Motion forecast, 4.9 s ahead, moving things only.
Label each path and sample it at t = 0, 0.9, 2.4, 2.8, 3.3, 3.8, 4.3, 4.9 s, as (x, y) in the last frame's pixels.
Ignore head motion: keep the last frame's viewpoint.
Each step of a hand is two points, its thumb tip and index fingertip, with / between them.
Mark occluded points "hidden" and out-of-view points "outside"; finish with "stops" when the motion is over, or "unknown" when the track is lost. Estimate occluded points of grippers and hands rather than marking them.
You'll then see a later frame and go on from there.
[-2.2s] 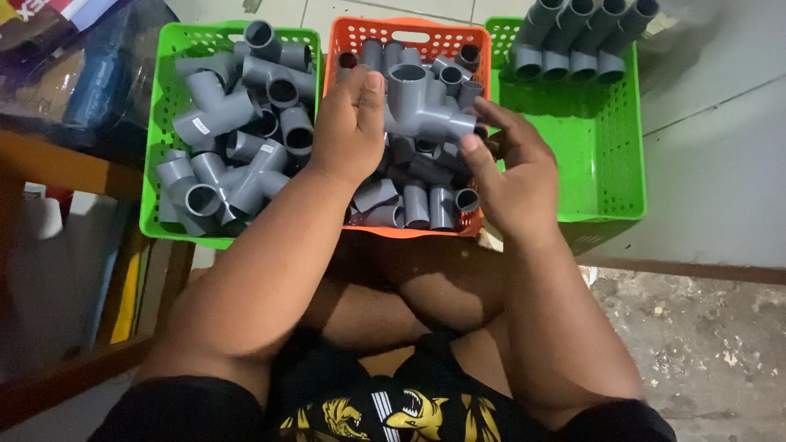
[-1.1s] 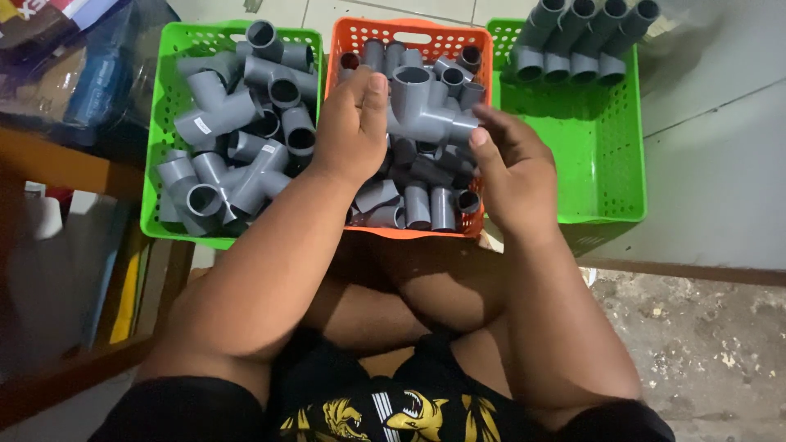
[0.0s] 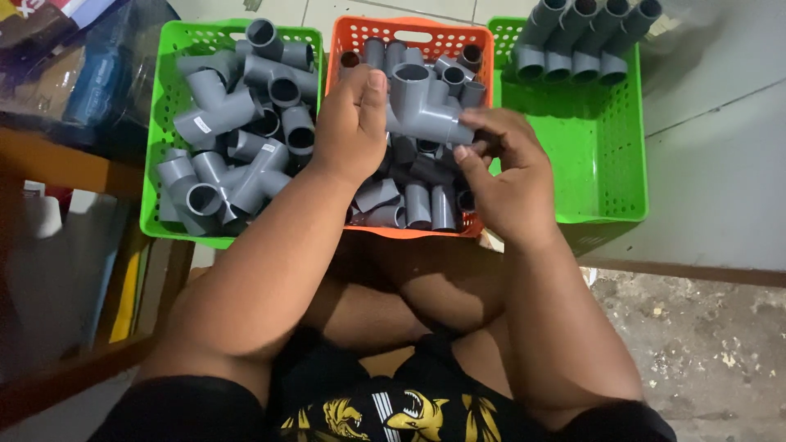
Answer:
right hand: (462, 148)/(466, 120) (460, 150)/(468, 129) (462, 148)/(469, 122) (460, 150)/(467, 125) (463, 149)/(473, 134) (458, 151)/(471, 119) (467, 141)/(479, 95) (460, 135)/(470, 104)

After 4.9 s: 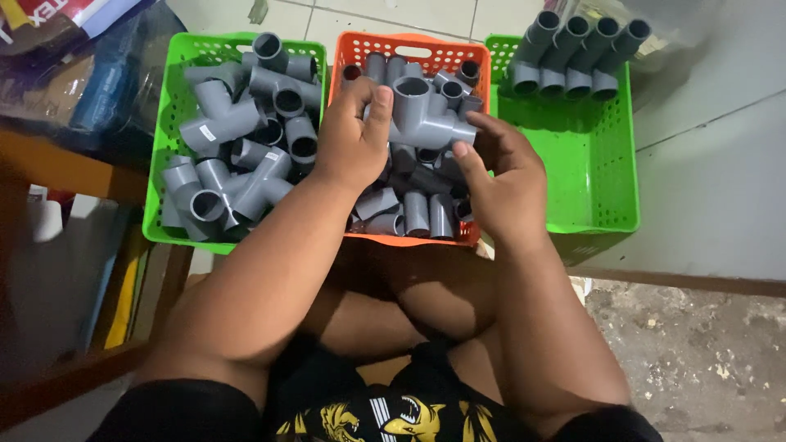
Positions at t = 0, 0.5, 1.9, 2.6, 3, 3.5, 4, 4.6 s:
gray PVC tee fitting with short pipe: (418, 125) (416, 128) (412, 121) (400, 108) (402, 110) (402, 112) (409, 109) (416, 121)
left hand: (384, 91)/(381, 116) (377, 90)/(384, 111) (367, 81)/(381, 101) (341, 79)/(366, 91) (345, 72)/(365, 94) (344, 74)/(370, 91) (366, 84)/(366, 92) (377, 97)/(377, 101)
right hand: (459, 146)/(468, 117) (455, 151)/(463, 126) (456, 133)/(454, 115) (454, 127)/(462, 91) (449, 137)/(444, 120) (449, 138)/(454, 103) (448, 140)/(459, 100) (454, 144)/(473, 99)

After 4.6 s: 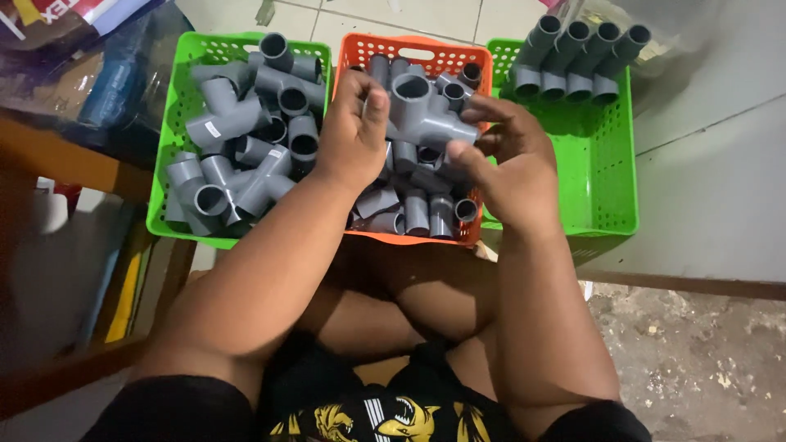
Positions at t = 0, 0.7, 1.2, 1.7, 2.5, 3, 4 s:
gray PVC tee fitting with short pipe: (418, 122) (421, 143) (408, 152) (405, 152) (405, 152) (408, 145) (415, 148)
left hand: (379, 97)/(380, 102) (417, 176)/(400, 125) (419, 179)/(392, 142) (416, 171)/(392, 137) (414, 167)/(397, 120) (412, 168)/(392, 124) (409, 162)/(395, 119)
right hand: (454, 145)/(473, 101) (448, 164)/(467, 136) (449, 149)/(449, 134) (460, 143)/(452, 138) (457, 171)/(457, 152) (446, 167)/(459, 127) (466, 149)/(461, 124)

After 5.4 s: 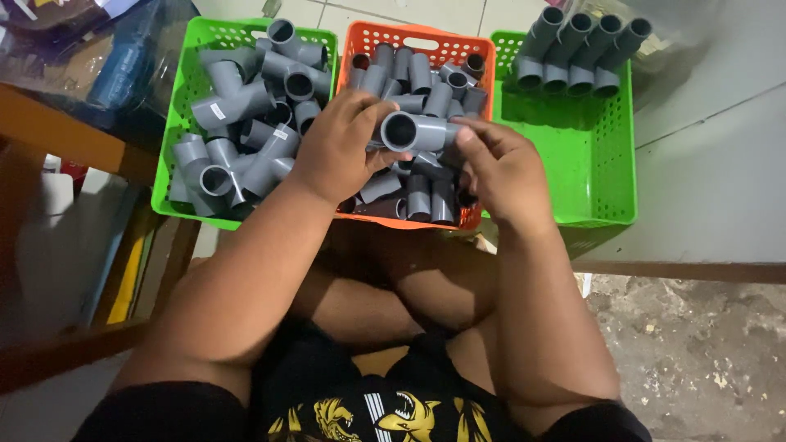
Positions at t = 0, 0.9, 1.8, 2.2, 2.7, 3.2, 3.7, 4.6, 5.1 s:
left hand: (409, 151)/(394, 104) (406, 152)/(385, 121) (414, 158)/(404, 116) (405, 154)/(398, 109) (420, 157)/(400, 116) (412, 148)/(391, 116) stops
right hand: (459, 132)/(452, 120) (469, 130)/(460, 114) (463, 135)/(455, 120) (446, 158)/(460, 119) (452, 166)/(458, 134) (444, 159)/(446, 111) (448, 158)/(459, 101) (454, 165)/(472, 118) (460, 152)/(462, 126)

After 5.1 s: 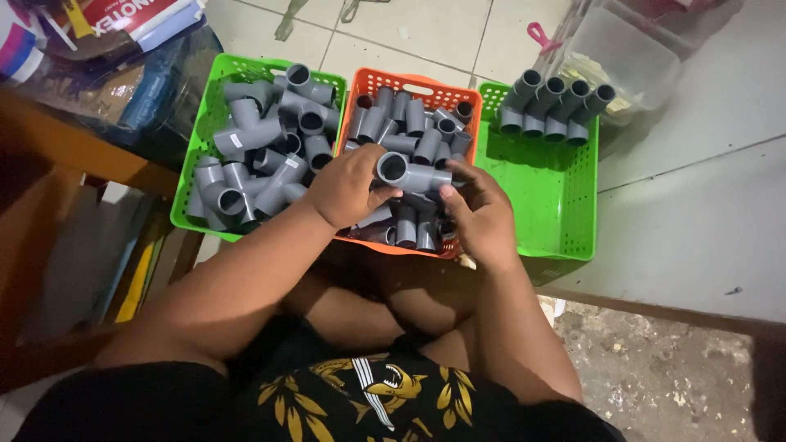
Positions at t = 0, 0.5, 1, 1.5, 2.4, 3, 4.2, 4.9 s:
left hand: (403, 192)/(388, 159) (405, 198)/(390, 165) (404, 196)/(390, 162) (403, 183)/(390, 155) (398, 177)/(386, 147) (396, 183)/(392, 150) (382, 158)/(369, 166) (378, 160)/(371, 158)
right hand: (445, 191)/(449, 168) (447, 192)/(444, 175) (445, 186)/(436, 174) (452, 179)/(446, 162) (449, 183)/(452, 162) (431, 192)/(440, 179) (423, 204)/(439, 180) (428, 202)/(437, 168)

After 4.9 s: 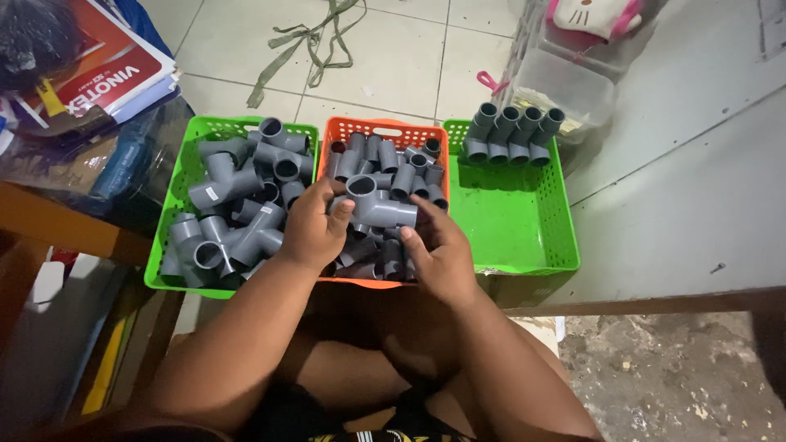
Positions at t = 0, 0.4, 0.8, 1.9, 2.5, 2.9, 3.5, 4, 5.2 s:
left hand: (354, 196)/(347, 197) (360, 199)/(354, 194) (358, 201)/(350, 194) (344, 198)/(341, 192) (344, 198)/(345, 193) (352, 199)/(349, 193) (341, 189)/(347, 198) (350, 191)/(349, 199) (385, 224)/(366, 200)

